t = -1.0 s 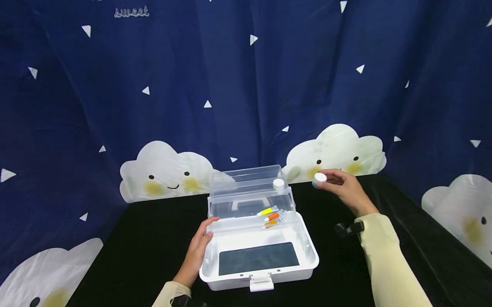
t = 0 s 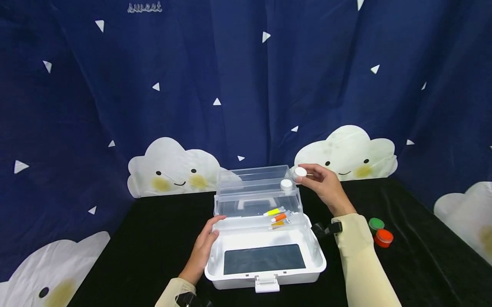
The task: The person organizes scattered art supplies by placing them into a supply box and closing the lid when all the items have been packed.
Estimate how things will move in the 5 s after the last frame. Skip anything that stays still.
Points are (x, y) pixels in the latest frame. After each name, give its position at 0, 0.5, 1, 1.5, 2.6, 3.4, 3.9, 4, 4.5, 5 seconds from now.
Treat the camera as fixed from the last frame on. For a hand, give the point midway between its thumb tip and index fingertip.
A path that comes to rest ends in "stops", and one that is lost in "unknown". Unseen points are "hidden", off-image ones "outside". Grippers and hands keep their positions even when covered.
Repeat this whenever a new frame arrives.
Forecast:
small jar with white lid: (300, 174) (292, 173) (285, 175) (279, 178) (271, 184) (271, 186) (270, 186) stops
right hand: (300, 173) (294, 171) (287, 175) (280, 178) (273, 184) stops

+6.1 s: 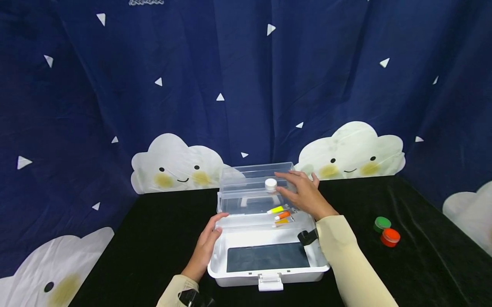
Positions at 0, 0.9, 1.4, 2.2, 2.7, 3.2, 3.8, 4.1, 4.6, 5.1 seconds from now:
right hand: (277, 182) (293, 176) (318, 179) (347, 185) (372, 194) (382, 206) (384, 215) stops

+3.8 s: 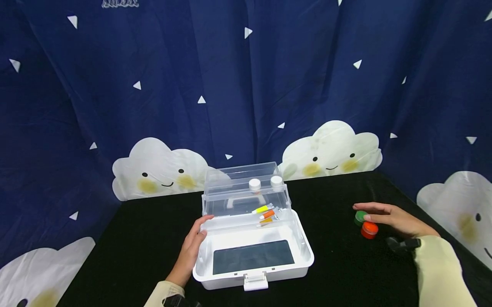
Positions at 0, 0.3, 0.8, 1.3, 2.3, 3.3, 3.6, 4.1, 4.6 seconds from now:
small green jar: (361, 217) (361, 217) (361, 217) (361, 216) (361, 215) (360, 208) (362, 203) (356, 197) (346, 193)
right hand: (363, 209) (363, 211) (363, 211) (362, 211) (364, 210) (363, 204) (364, 198) (358, 193) (348, 188)

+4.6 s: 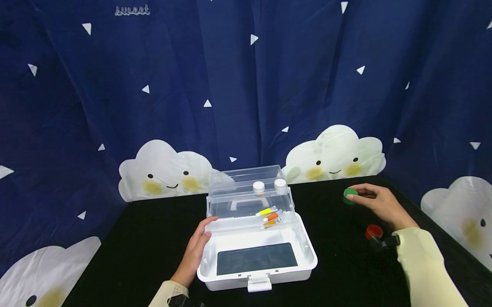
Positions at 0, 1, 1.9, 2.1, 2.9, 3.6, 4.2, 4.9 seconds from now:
small green jar: (350, 196) (339, 192) (316, 182) (307, 180) (272, 177) (260, 176) (250, 180) (246, 183)
right hand: (352, 191) (339, 189) (317, 180) (307, 178) (272, 175) (260, 175) (249, 179) (246, 183)

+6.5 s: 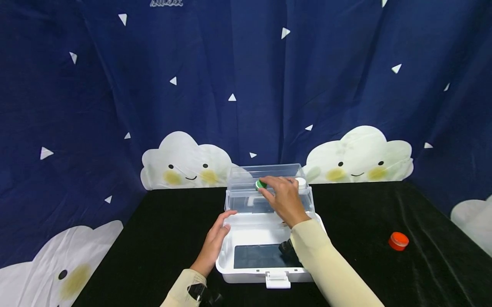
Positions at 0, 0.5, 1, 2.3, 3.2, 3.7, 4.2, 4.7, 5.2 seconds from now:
right hand: (261, 185) (261, 185) (260, 186) (262, 187) (263, 185) (288, 176) (322, 177) (355, 182) (373, 194)

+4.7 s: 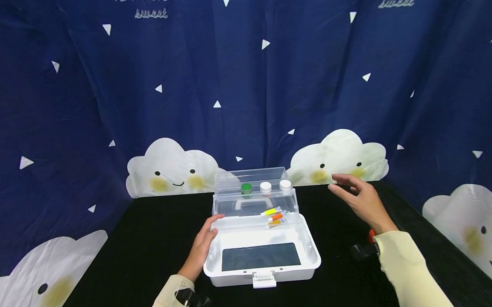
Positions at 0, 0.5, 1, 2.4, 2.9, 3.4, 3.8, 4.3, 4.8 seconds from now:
small red-orange jar: (372, 235) (372, 235) (372, 235) (372, 235) (372, 235) (377, 235) (377, 234) (378, 224) (374, 212)
right hand: (333, 182) (350, 193) (367, 200) (376, 224) (376, 229) (376, 231) (375, 229) (377, 220) (373, 208)

